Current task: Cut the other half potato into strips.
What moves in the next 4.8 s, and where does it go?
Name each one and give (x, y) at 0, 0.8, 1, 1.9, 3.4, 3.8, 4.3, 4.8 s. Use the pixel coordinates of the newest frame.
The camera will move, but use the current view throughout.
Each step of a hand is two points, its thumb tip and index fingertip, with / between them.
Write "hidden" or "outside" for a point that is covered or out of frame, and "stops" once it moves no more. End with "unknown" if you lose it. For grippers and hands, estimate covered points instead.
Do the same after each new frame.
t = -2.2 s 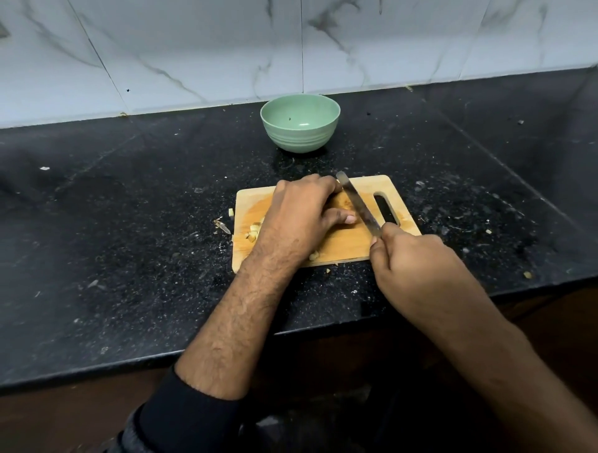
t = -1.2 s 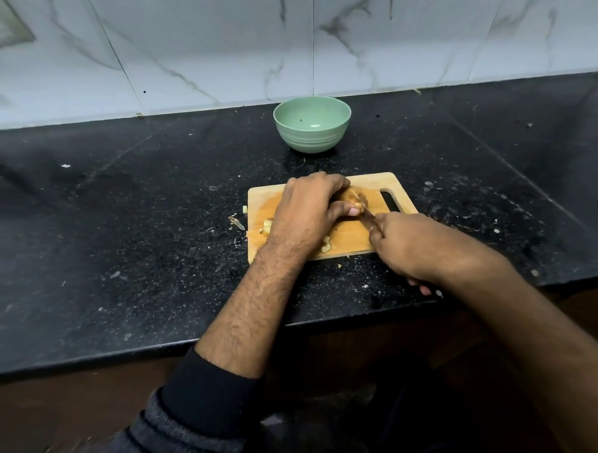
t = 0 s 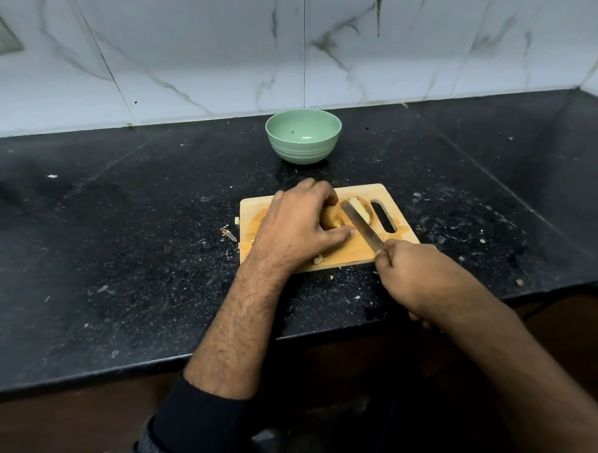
black-handled kitchen knife: (373, 240) (368, 238) (367, 244) (361, 242) (373, 263) (374, 258) (373, 260) (365, 251)
potato half: (333, 217) (337, 225) (337, 225) (339, 226) (334, 225) (330, 223) (332, 227) (337, 228)
left hand: (354, 228)/(335, 201) (349, 230)/(332, 205) (347, 230)/(330, 206) (342, 225)/(329, 212) (346, 228)/(326, 216) (341, 227)/(324, 214) (342, 230)/(329, 213) (344, 230)/(327, 219)
right hand: (377, 246)/(378, 257) (368, 247)/(377, 261) (367, 249)/(380, 271) (359, 249)/(372, 263) (383, 268)/(388, 273) (377, 263)/(383, 270) (374, 269)/(393, 296) (364, 255)/(381, 274)

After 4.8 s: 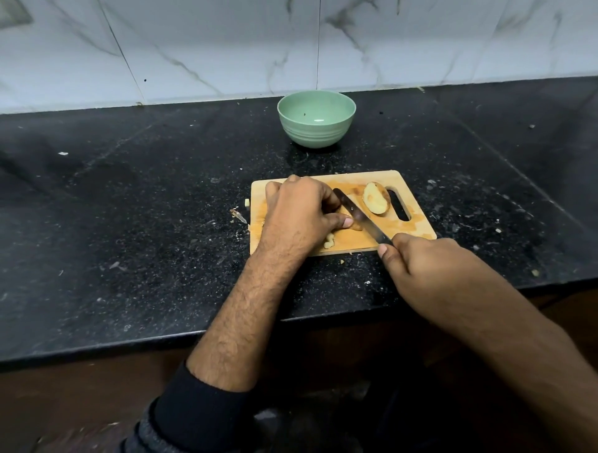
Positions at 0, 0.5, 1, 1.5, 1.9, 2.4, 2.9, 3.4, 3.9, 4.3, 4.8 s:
black-handled kitchen knife: (378, 235) (380, 233) (374, 231) (380, 244) (407, 263) (378, 239) (367, 229) (399, 261) (403, 248) (403, 251) (399, 252)
left hand: (356, 215)/(339, 204) (353, 211)/(341, 203) (351, 210)/(341, 200) (352, 212)/(341, 203) (352, 214)/(341, 210) (344, 210)/(341, 205) (342, 209)/(339, 205) (348, 209)/(341, 208) (351, 216)/(356, 190) (356, 212)/(350, 199) (360, 212)/(352, 203)
right hand: (377, 240)/(394, 260) (381, 240)/(392, 256) (373, 238)/(380, 249) (383, 253)/(386, 260) (414, 275)/(434, 299) (373, 243)/(388, 262) (366, 234)/(375, 241) (402, 271)/(407, 282) (401, 258)/(410, 275) (403, 259)/(415, 280) (395, 261)/(408, 278)

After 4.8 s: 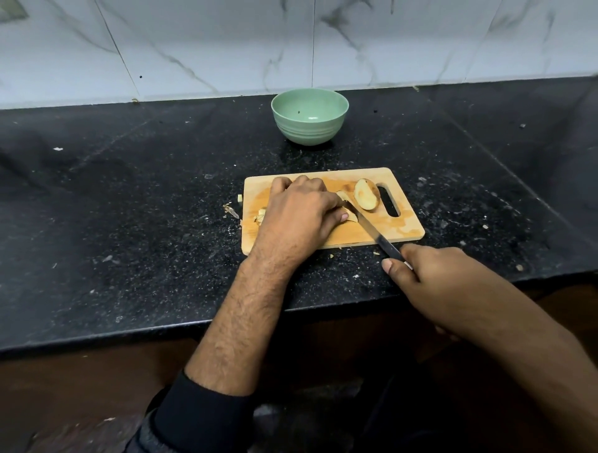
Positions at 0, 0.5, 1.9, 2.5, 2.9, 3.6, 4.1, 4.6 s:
black-handled kitchen knife: (387, 247) (380, 245) (363, 270) (358, 260) (360, 262) (358, 257) (357, 257) (358, 248)
potato half: (346, 212) (338, 212) (333, 224) stops
left hand: (350, 208)/(343, 199) (348, 209)/(335, 202) (326, 207)/(335, 197) (340, 215)/(332, 198) (337, 208)/(334, 199) (335, 206)/(335, 198) (335, 208)/(333, 198) (342, 218)/(338, 196)
right hand: (383, 255)/(396, 272) (370, 250)/(384, 264) (349, 280)/(371, 309) (342, 267)/(363, 284) (349, 267)/(371, 283) (343, 266)/(361, 292) (346, 264)/(361, 286) (349, 252)/(362, 279)

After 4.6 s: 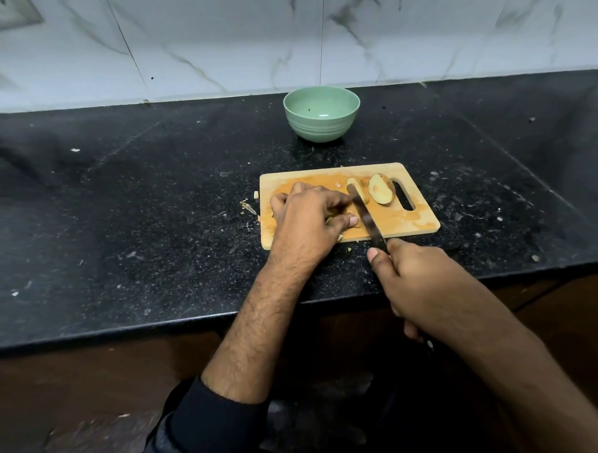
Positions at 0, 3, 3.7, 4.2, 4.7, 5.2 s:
black-handled kitchen knife: (377, 240) (375, 261) (368, 249) (364, 225) (405, 269) (395, 262)
left hand: (359, 212)/(353, 191) (349, 207)/(347, 201) (348, 207)/(345, 197) (347, 208)/(345, 199) (372, 226)/(349, 184) (370, 219)/(351, 189)
right hand: (369, 244)/(382, 271) (381, 268)/(386, 280) (371, 253)/(376, 271) (363, 242)/(370, 254) (399, 274)/(406, 302) (384, 269)/(396, 300)

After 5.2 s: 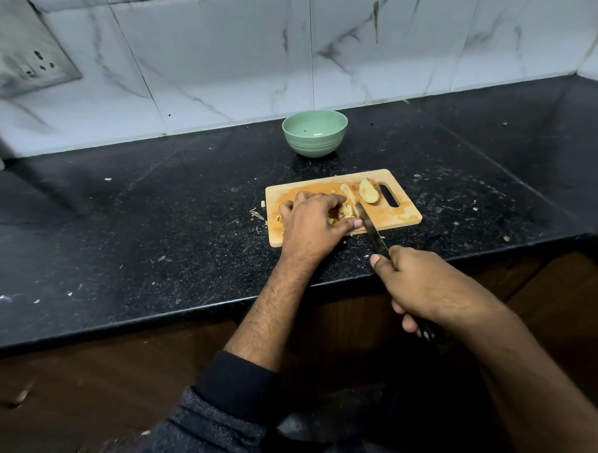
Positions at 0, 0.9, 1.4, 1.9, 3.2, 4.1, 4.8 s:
black-handled kitchen knife: (379, 245) (375, 244) (374, 243) (376, 242) (376, 248) (378, 248) (395, 242)
left hand: (360, 215)/(343, 192) (358, 216)/(349, 195) (353, 212)/(340, 192) (347, 212)/(344, 190) (344, 206)/(340, 190) (344, 207)/(338, 188) (358, 208)/(332, 192)
right hand: (371, 251)/(383, 277) (366, 252)/(377, 273) (361, 251)/(377, 269) (369, 247)/(387, 270) (364, 252)/(381, 271) (369, 253)/(383, 268) (386, 247)/(400, 265)

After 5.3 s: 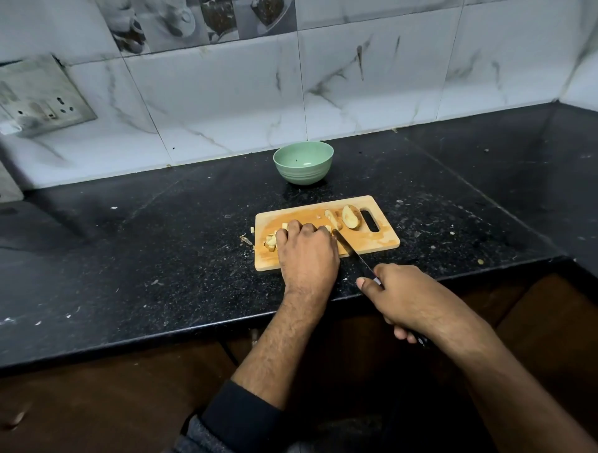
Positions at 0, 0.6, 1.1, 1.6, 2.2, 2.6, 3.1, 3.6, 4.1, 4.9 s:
black-handled kitchen knife: (367, 270) (365, 262) (381, 269) (372, 274) (371, 277) (366, 277) (372, 277) (367, 274) (365, 269) (364, 269)
potato half: (329, 232) (329, 231) (340, 241) (337, 243) (336, 243) (333, 243) (335, 243) (336, 240) (330, 238) (335, 241)
left hand: (330, 234)/(321, 241) (327, 235)/(325, 224) (333, 245)/(337, 232) (331, 243)/(332, 232) (334, 241)/(328, 232) (338, 245)/(327, 231) (337, 242)/(331, 231) (339, 240)/(334, 229) (339, 241)/(323, 216) (336, 237)/(332, 228)
right hand: (357, 276)/(373, 292) (357, 265)/(375, 283) (373, 274)/(390, 286) (361, 280)/(382, 294) (359, 281)/(379, 299) (353, 283)/(373, 296) (360, 282)/(381, 299) (354, 281)/(375, 294) (353, 274)/(373, 293) (355, 273)/(373, 291)

